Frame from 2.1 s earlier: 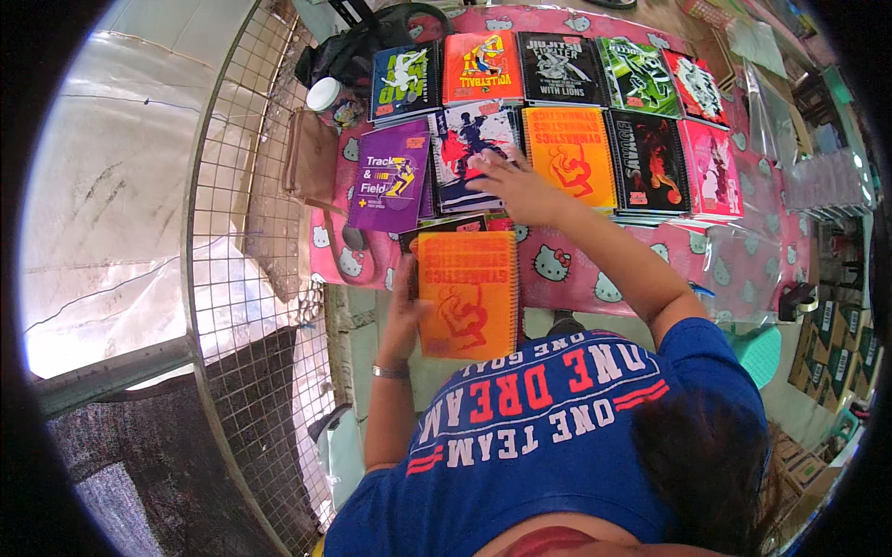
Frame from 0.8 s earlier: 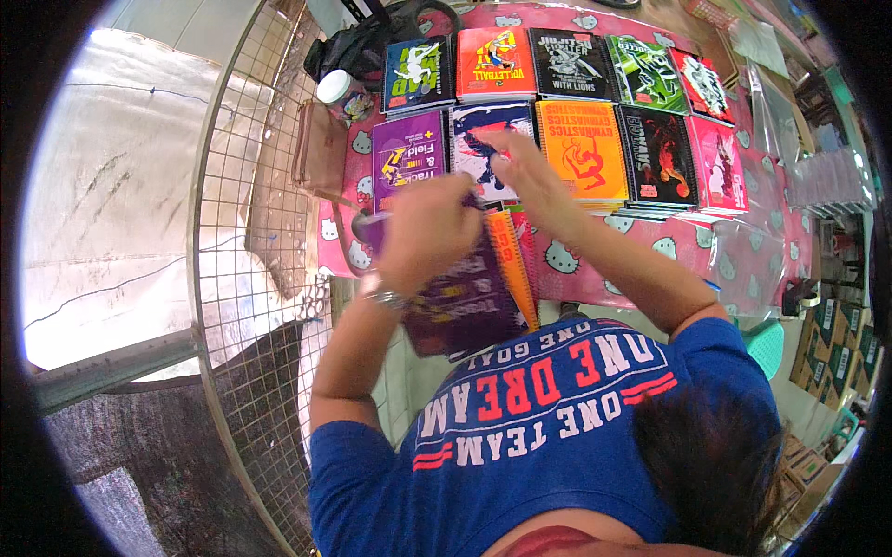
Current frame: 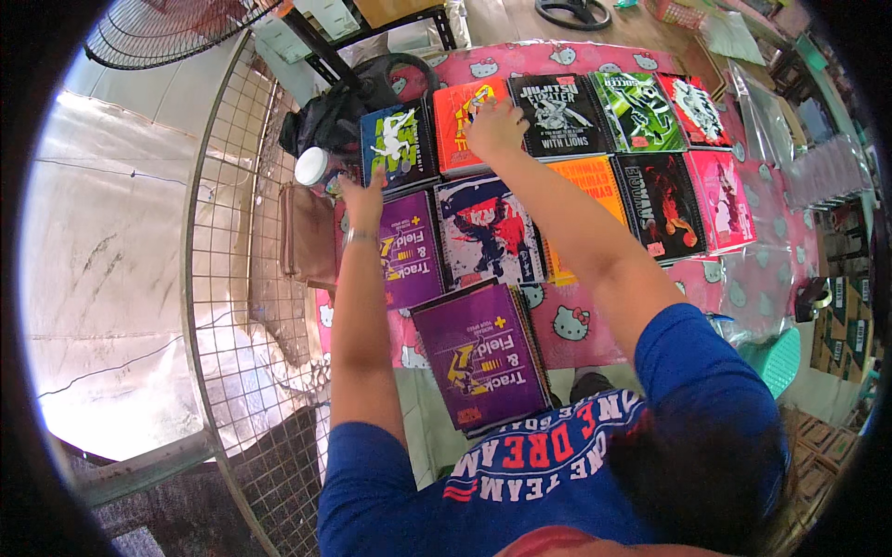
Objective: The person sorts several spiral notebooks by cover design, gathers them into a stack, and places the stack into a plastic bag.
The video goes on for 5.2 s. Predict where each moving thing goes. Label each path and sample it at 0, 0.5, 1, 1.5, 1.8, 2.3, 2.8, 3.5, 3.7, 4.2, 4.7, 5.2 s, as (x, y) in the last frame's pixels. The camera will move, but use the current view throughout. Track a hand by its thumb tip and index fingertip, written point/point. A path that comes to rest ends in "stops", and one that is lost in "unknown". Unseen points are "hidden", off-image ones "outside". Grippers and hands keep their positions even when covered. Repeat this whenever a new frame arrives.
blue badminton notebook: (397, 145) (318, 128) (512, 355) hidden hidden hidden hidden hidden hidden hidden hidden hidden
red-orange volleyball notebook: (467, 123) (501, 117) (507, 101) (489, 367) (511, 349) (596, 344) (596, 344) hidden hidden hidden hidden hidden
black jiujitsu notebook: (560, 114) (560, 114) (560, 114) (560, 114) (575, 111) (506, 180) (464, 361) hidden hidden hidden hidden hidden
green soccer notebook: (637, 111) (637, 111) (637, 111) (637, 111) (637, 111) (645, 119) (638, 107) (534, 359) (594, 390) hidden hidden hidden
red and white baseball notebook: (694, 110) (694, 110) (694, 110) (694, 110) (694, 110) (694, 110) (694, 110) (698, 119) (701, 83) (446, 354) hidden hidden
pink tennis notebook: (722, 199) (722, 199) (722, 199) (722, 199) (722, 199) (722, 199) (722, 199) (722, 199) (722, 199) (724, 197) (490, 345) (507, 369)
orange gymnastics notebook: (592, 195) (592, 195) (592, 195) (592, 195) (592, 195) (592, 195) (592, 195) (592, 195) (592, 195) (592, 195) (592, 195) (582, 224)
left hand: (377, 168)/(346, 174) (288, 174)/(276, 165) (463, 330)/(438, 283) (435, 361)/(405, 332) (446, 301)/(417, 271) (489, 206)/(462, 163) (458, 384)/(411, 345) (482, 310)/(440, 264) (638, 197)/(652, 131) (433, 368)/(406, 345) (367, 306)/(369, 290) (585, 222)/(626, 209)
right hand: (472, 120)/(495, 99) (499, 119)/(524, 109) (475, 91)/(487, 49) (501, 299)/(515, 248) (546, 151)/(564, 125) (652, 128)/(681, 122) (618, 123)/(636, 71) (721, 138)/(740, 143) (703, 120)/(704, 106) (735, 185)/(750, 172) (507, 339)/(510, 257) (668, 210)/(695, 197)

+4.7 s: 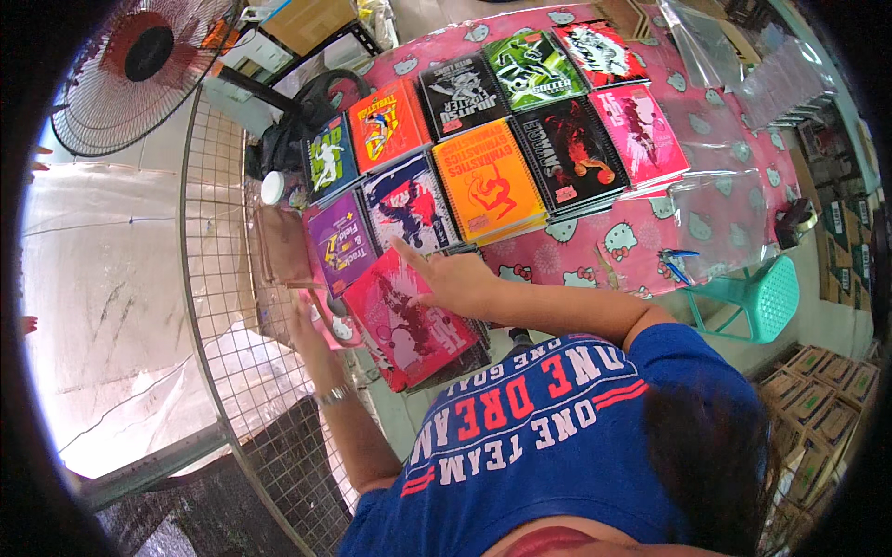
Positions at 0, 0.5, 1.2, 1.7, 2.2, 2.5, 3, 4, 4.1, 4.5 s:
pink tennis notebook: (407, 315) (424, 332) (424, 332) hidden hidden hidden hidden hidden hidden hidden
orange gymnastics notebook: (488, 181) (488, 188) (343, 255) (359, 276) (359, 276) (359, 276) (359, 276) hidden hidden hidden
black Savage basketball notebook: (571, 153) (564, 154) (530, 115) (419, 321) (432, 315) (432, 315) (432, 315) hidden hidden hidden
white and navy karate notebook: (410, 206) (410, 206) (410, 206) (410, 206) (397, 208) (417, 210) (350, 327) (381, 356) (381, 356) hidden
purple track and field notebook: (341, 241) (341, 241) (341, 241) (341, 241) (341, 241) (341, 241) (346, 234) (430, 321) stops
blue badminton notebook: (329, 159) (329, 159) (329, 159) (329, 159) (329, 159) (329, 159) (329, 159) (318, 167) (261, 188) (362, 325)
red-orange volleyball notebook: (389, 124) (389, 124) (389, 124) (389, 124) (389, 124) (389, 124) (389, 124) (389, 124) (386, 126) (282, 153)
left hand: (311, 304)/(312, 292) (490, 185)/(528, 161) (313, 277)/(286, 248) (388, 325)/(344, 306) (399, 209)/(408, 173) (418, 200)/(439, 180) (336, 348)/(311, 327) (305, 187)/(298, 191) (264, 205)/(259, 203) (369, 371)/(354, 358)
right hand: (419, 306)/(403, 237) (576, 150)/(605, 129) (560, 129)/(579, 50) (419, 264)/(435, 232) (437, 215)/(452, 183) (472, 175)/(477, 169) (356, 222)/(357, 190) (354, 155)/(369, 126) (361, 157)/(374, 129) (358, 157)/(352, 148)

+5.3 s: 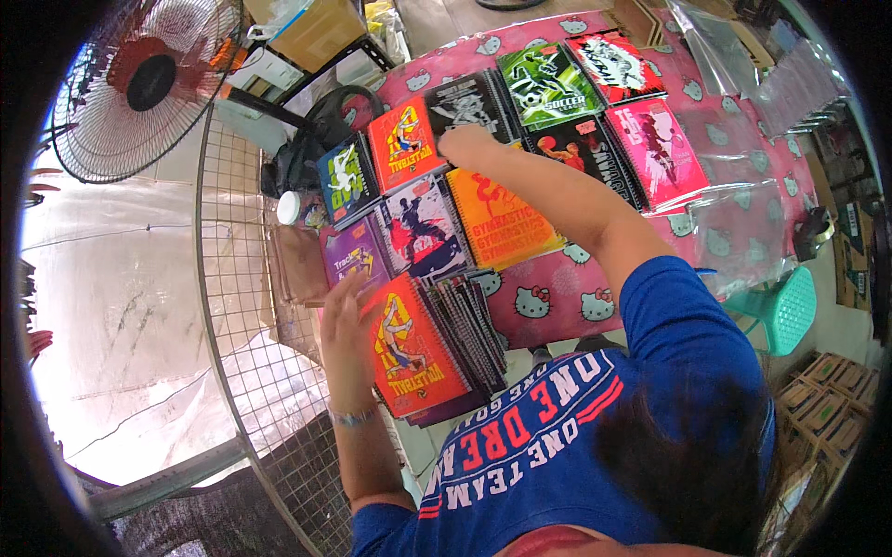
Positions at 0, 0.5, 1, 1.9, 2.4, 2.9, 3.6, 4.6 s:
black jiujitsu notebook: (468, 109) (445, 289) (405, 358) hidden hidden hidden hidden hidden
green soccer notebook: (549, 86) (549, 86) (385, 94) (375, 324) hidden hidden hidden hidden
red and white baseball notebook: (616, 67) (616, 67) (616, 67) (502, 124) (385, 368) hidden hidden hidden
pink tennis notebook: (658, 150) (658, 150) (658, 150) (658, 150) (560, 112) (404, 358) (365, 359) hidden
orange gymnastics notebook: (502, 216) (502, 216) (502, 216) (502, 216) (502, 216) (502, 216) (485, 202) (367, 346)
black Savage basketball notebook: (585, 156) (585, 156) (585, 156) (585, 156) (585, 156) (585, 156) (585, 173) (438, 349)
left hand: (353, 296)/(354, 271) (377, 311)/(366, 267) (394, 366)/(349, 336) (482, 133)/(496, 144) (369, 384)/(334, 352) (340, 358)/(325, 343) (456, 187)/(431, 172) (304, 324)/(315, 308)
right hand: (450, 153)/(447, 127) (440, 136)/(425, 114) (425, 126)/(416, 93) (528, 168)/(512, 133) (580, 144)/(570, 107) (494, 255)/(462, 237) (564, 219)/(557, 198) (462, 251)/(450, 244)

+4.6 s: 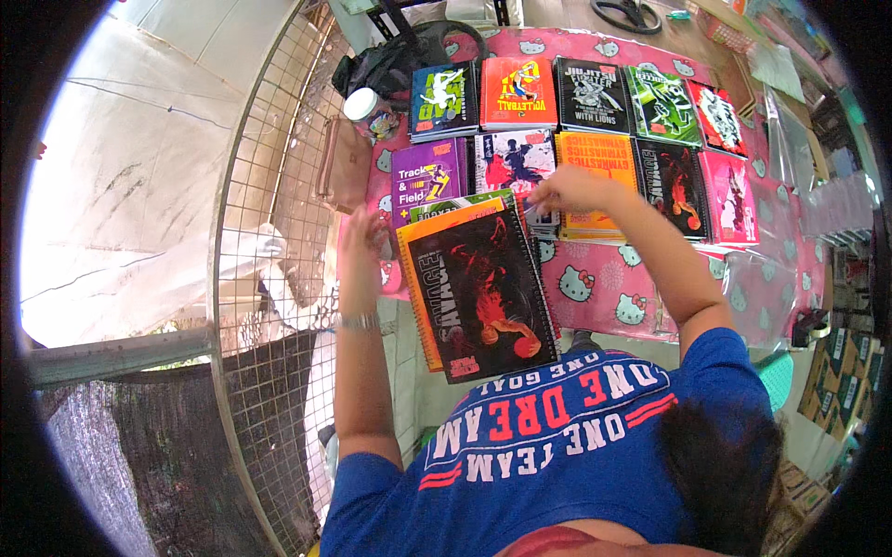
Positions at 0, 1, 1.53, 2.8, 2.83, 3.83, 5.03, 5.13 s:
white and navy karate notebook: (513, 164) (458, 287) hidden hidden hidden hidden hidden hidden
purple track and field notebook: (426, 177) (408, 167) (460, 277) (552, 265) stops
blue badminton notebook: (443, 97) (443, 97) (443, 97) (454, 291) (453, 290) hidden hidden hidden
red-orange volleyball notebook: (519, 91) (519, 91) (519, 91) (514, 93) (516, 93) (459, 274) (466, 356) (466, 356)
black jiujitsu notebook: (591, 95) (591, 95) (591, 95) (591, 95) (591, 95) (592, 93) (450, 264) (442, 268)
green soccer notebook: (662, 106) (662, 106) (662, 106) (662, 106) (662, 106) (662, 106) (658, 100) (669, 84)
left hand: (356, 214)/(369, 205) (469, 329)/(425, 273) (445, 301)/(410, 252) (423, 334)/(412, 297) (429, 331)/(417, 293) (434, 288)/(410, 243) (426, 306)/(385, 265) (420, 308)/(389, 268)
right hand: (544, 208)/(533, 198) (398, 170)/(371, 160) (457, 185)/(451, 139) (528, 126)/(505, 107) (528, 123)/(505, 107) (569, 125)/(575, 100) (665, 100)/(674, 91) (660, 72)/(665, 60)

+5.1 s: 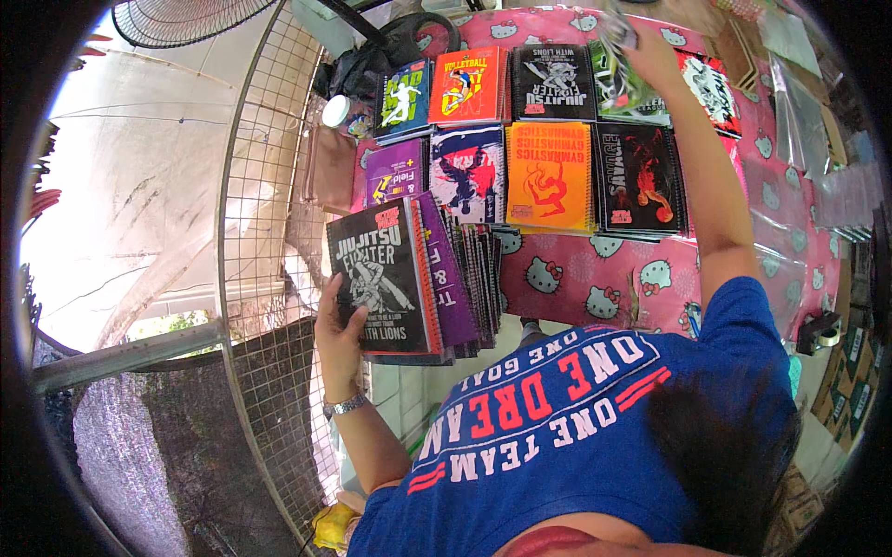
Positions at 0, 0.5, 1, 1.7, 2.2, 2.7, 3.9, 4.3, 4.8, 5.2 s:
green soccer notebook: (622, 58) (382, 289) (434, 312) hidden hidden hidden hidden hidden hidden hidden
red and white baseball notebook: (711, 92) (711, 92) (694, 89) (372, 291) hidden hidden hidden hidden hidden hidden
pink tennis notebook: (701, 181) (701, 181) (701, 181) (660, 107) (384, 297) (401, 368) (401, 368) (401, 368) hidden hidden
black Savage basketball notebook: (637, 177) (637, 177) (637, 177) (637, 177) (634, 176) (333, 257) (345, 290) (345, 290) hidden hidden
white and navy karate notebook: (467, 174) (467, 174) (467, 174) (467, 174) (467, 174) (467, 174) (471, 156) (377, 85) (372, 290) hidden
purple track and field notebook: (396, 173) (396, 173) (396, 173) (396, 173) (396, 173) (396, 173) (396, 173) (416, 164) (207, 232) (376, 283)
left hand: (365, 311)/(339, 279) (370, 302)/(343, 268) (488, 150)/(468, 71) (362, 304)/(334, 267) (367, 292)/(327, 253) (280, 270)/(308, 240) (359, 276)/(341, 229) (391, 207)/(385, 205) (208, 279)/(202, 263) (356, 344)/(331, 316)
right hand: (618, 46)/(625, 30) (498, 184)/(498, 159) (679, 79)/(679, 62) (689, 103)/(696, 72) (586, 207)/(587, 172) (437, 251)/(398, 248) (484, 173)/(510, 153) (387, 91)/(376, 64) (322, 225)/(299, 215) (412, 136)/(401, 117)

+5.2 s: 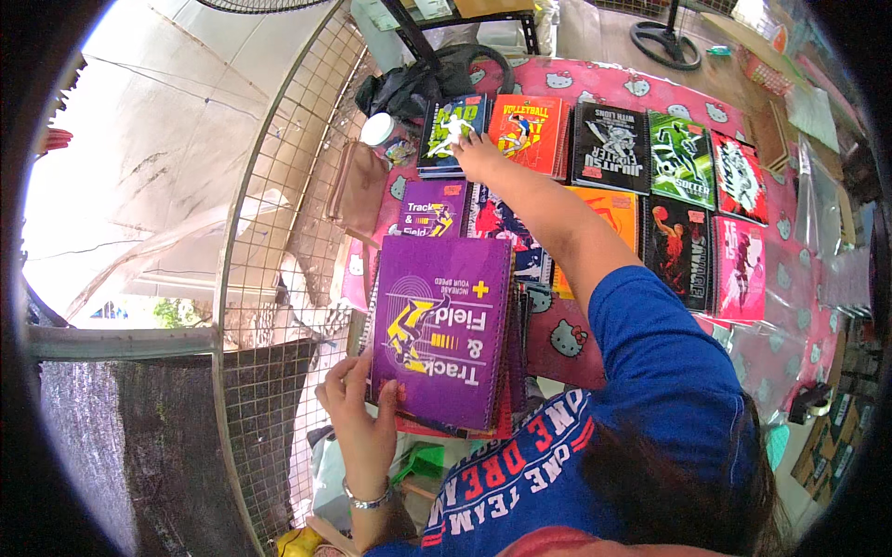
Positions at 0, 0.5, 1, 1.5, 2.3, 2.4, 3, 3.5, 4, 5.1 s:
purple track and field notebook: (440, 331) (509, 327) stops
blue badminton notebook: (453, 132) (323, 174) (441, 336) (499, 308) (499, 308) hidden hidden hidden hidden hidden
red-orange volleyball notebook: (528, 134) (528, 134) (489, 113) (431, 338) (414, 327) (411, 324) hidden hidden hidden hidden
black jiujitsu notebook: (609, 146) (609, 146) (609, 146) (609, 146) (596, 107) (532, 136) (443, 331) (424, 371) hidden hidden
green soccer notebook: (682, 159) (682, 159) (682, 159) (682, 159) (682, 159) (682, 159) (689, 154) (389, 205) (406, 339) hidden
red and white baseball notebook: (739, 177) (739, 177) (739, 177) (739, 177) (739, 177) (739, 177) (739, 177) (750, 178) (613, 94) (441, 321)
pink tennis notebook: (740, 269) (740, 269) (740, 269) (740, 269) (740, 269) (740, 269) (740, 269) (740, 269) (740, 269) (355, 290)
left hand: (387, 385)/(366, 351) (302, 193)/(314, 184) (389, 365)/(356, 306) (381, 345)/(362, 299) (339, 322)/(341, 289) (299, 320)/(319, 286) (435, 219)/(423, 179) (332, 241)/(300, 178) (342, 322)/(338, 279) (316, 323)/(291, 261)
right hand: (462, 166)/(455, 144) (398, 175)/(377, 152) (488, 97)/(482, 75) (571, 167)/(558, 127) (604, 124)/(598, 112) (542, 199)/(534, 175) (651, 155)/(658, 155) (725, 162)/(740, 163) (618, 133)/(620, 101) (665, 317)/(670, 274)

